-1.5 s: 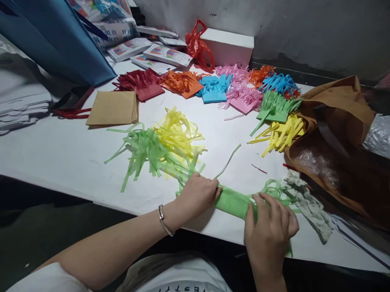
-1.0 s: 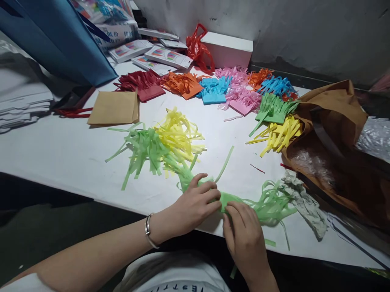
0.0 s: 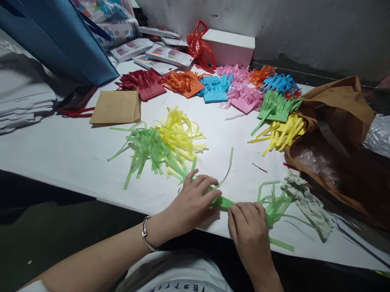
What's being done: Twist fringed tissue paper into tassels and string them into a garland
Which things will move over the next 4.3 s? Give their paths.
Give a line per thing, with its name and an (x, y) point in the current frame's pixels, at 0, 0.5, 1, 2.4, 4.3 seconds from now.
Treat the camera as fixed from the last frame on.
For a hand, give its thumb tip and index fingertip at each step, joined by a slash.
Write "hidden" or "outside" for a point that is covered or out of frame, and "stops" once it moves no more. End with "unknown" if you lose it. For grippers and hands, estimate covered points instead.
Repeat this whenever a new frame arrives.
green fringed tissue tassel: (225, 204) (222, 211) (218, 209) (229, 224) (349, 247)
left hand: (217, 201)/(218, 196) (207, 206)/(212, 212) (212, 200)/(214, 203) (218, 217)/(220, 220) (336, 177)/(330, 180)
right hand: (233, 211)/(227, 210) (240, 220)/(234, 220) (228, 216)/(221, 213) (232, 229)/(226, 221) (317, 222)/(302, 225)

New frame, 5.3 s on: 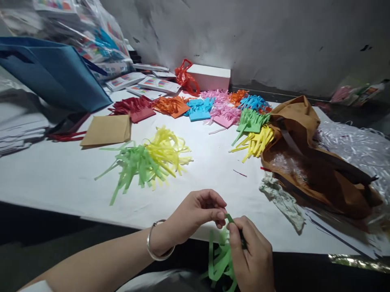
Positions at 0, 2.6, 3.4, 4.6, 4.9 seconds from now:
green fringed tissue tassel: (224, 250) (134, 158) stops
folded stack of pink fringed tissue: (224, 116) (213, 148) (208, 182) (212, 181) (212, 181)
left hand: (229, 216)/(223, 209) (224, 126)/(221, 117) (212, 199)/(213, 185) (205, 189)/(208, 199) (205, 190)/(209, 198)
right hand: (234, 229)/(227, 237) (227, 193)/(230, 182) (216, 191)/(218, 184) (211, 193)/(212, 192) (208, 197)/(209, 198)

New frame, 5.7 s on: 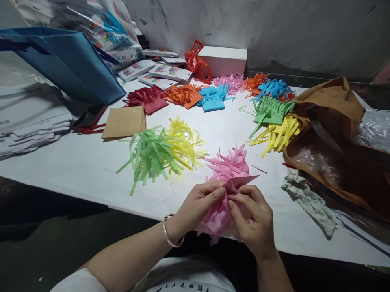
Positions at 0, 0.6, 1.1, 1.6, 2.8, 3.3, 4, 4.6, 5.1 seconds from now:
folded stack of pink fringed tissue: (233, 179) (231, 176) (230, 175) (238, 178) (242, 84) (244, 111) stops
pink fringed tissue tassel: hidden hidden hidden hidden hidden hidden (257, 236) (323, 209) (240, 202)
left hand: (227, 190)/(235, 194) (227, 194)/(233, 190) (225, 200)/(236, 197) (229, 193)/(245, 188) (245, 66)/(243, 64) (263, 153)/(265, 147) (251, 196)/(258, 228) (256, 252)/(266, 246) (178, 179)/(178, 169)
right hand: (233, 202)/(228, 199) (241, 199)/(238, 201) (241, 195)/(246, 178) (247, 193)/(237, 190) unknown

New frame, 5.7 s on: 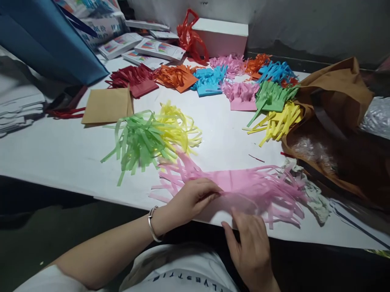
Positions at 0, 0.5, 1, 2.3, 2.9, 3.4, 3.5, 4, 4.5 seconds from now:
pink fringed tissue tassel: (230, 185) (230, 185) (232, 190) (222, 188) (223, 186) (219, 183) (220, 183) (222, 192) (221, 190)
left hand: (218, 193)/(223, 196) (213, 199)/(225, 200) (216, 201)/(224, 204) (210, 177)/(210, 179) (206, 186)/(206, 190) (213, 179)/(206, 182) (216, 182)/(212, 177) (210, 191)/(210, 194) (211, 182)/(209, 185)
right hand: (230, 223)/(232, 212) (320, 251)/(322, 250) (287, 264)/(292, 288) (230, 199)/(222, 193) (236, 193)/(233, 196) (228, 190)/(224, 189) (229, 190)/(224, 190) (238, 202)/(230, 197) (232, 191)/(228, 188)

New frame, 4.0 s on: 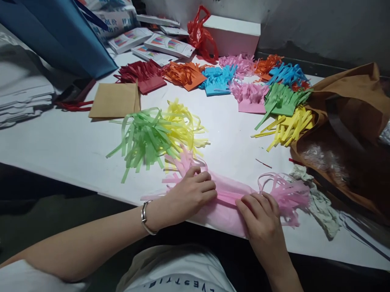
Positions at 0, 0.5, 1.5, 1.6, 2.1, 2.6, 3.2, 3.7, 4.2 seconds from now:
pink fringed tissue tassel: (227, 197) (226, 194) (226, 200) (226, 200) (227, 189) (243, 203) (273, 230) (279, 217) (275, 208)
left hand: (215, 195)/(215, 198) (216, 185)/(214, 188) (213, 193)/(212, 198) (214, 192)/(213, 197) (226, 201)/(221, 203) (219, 177)/(221, 173) (360, 265)/(307, 240) (347, 209)/(331, 215) (347, 168)/(342, 174)
right hand: (244, 208)/(236, 202) (239, 197)/(234, 193) (237, 200)/(235, 205) (237, 199)/(236, 203) (235, 198)/(229, 201) unknown

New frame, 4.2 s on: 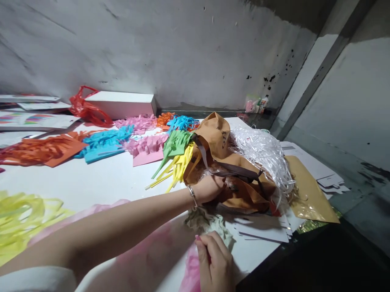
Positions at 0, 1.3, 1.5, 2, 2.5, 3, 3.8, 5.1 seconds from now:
pink fringed tissue tassel: (194, 266) outside outside outside outside outside stops
pink fringed tissue sheet: (128, 239) (128, 239) (128, 239) (128, 239) (128, 239) (133, 224) (100, 264) outside
left hand: (226, 184)/(226, 190) outside outside outside unknown
right hand: (203, 242)/(194, 246) outside outside unknown

